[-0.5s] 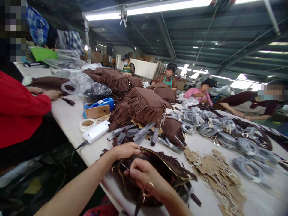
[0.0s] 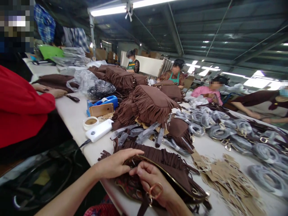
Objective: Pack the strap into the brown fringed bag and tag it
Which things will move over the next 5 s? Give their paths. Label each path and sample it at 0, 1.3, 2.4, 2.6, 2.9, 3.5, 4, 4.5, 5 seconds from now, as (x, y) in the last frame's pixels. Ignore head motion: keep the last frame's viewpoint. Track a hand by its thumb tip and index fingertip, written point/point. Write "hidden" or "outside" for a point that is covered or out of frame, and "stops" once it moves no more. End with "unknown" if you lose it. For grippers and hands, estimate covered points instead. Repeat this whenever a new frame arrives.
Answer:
brown fringed bag: (160, 177) (156, 172) (160, 173) (161, 173) (167, 175) (162, 179) (160, 170) stops
coiled plastic-wrapped strap with gold clasp: (148, 201) (148, 205) (139, 200) (139, 201) (139, 198) (144, 197) (144, 192) (142, 194) (141, 193)
left hand: (127, 170)/(143, 154) (132, 161)/(138, 152) (127, 157)/(133, 161) (128, 165)/(126, 174) (134, 168)/(138, 174) (150, 183)/(147, 187) (148, 177)/(144, 185) (145, 179)/(140, 181) (144, 173)/(141, 178)
right hand: (138, 168)/(134, 175) (133, 174)/(139, 184) (131, 166)/(134, 176) (131, 167)/(134, 177) (144, 162)/(144, 168) (152, 157)/(148, 160) (150, 168)/(145, 171) (149, 167)/(146, 176) (145, 171)/(143, 179)

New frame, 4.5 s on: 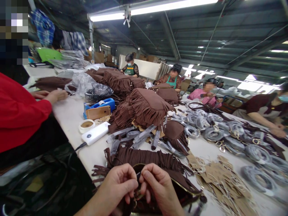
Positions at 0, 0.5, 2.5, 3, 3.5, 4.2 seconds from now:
brown fringed bag: (153, 174) (153, 174) (149, 182) (150, 181) (151, 173) (150, 181)
coiled plastic-wrapped strap with gold clasp: (136, 197) (135, 196) hidden outside (145, 190) hidden
left hand: (139, 182)/(134, 184) (138, 176)/(136, 181) (132, 171)/(133, 180) (130, 167)/(134, 170) (137, 165)/(137, 174) (137, 158)/(139, 167)

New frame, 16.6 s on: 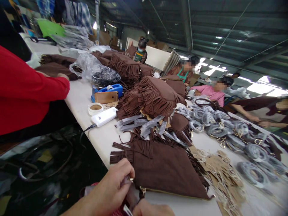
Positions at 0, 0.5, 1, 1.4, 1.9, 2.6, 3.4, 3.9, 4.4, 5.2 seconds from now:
kraft paper tag with white string: hidden hidden hidden (135, 179) hidden hidden (126, 157) (134, 154) (135, 156) (130, 155)
left hand: (124, 183)/(131, 184) (128, 179)/(133, 180) (130, 180)/(135, 174) (130, 169)/(135, 176) (133, 173)/(136, 175) (137, 178)/(138, 176) (124, 152)/(129, 148) (129, 163)/(129, 168) (131, 159)/(128, 165) (123, 156)/(120, 155)

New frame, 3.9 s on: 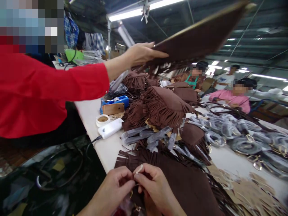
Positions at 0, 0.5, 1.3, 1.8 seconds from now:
kraft paper tag with white string: (139, 172) (139, 174) (133, 173) (125, 178)
left hand: (132, 183)/(133, 188) (134, 178)/(131, 185) (125, 173)/(122, 173) (123, 171)/(124, 173)
right hand: (135, 176)/(136, 180) (134, 172)/(137, 174) (137, 169)/(140, 173) (135, 169)/(133, 175)

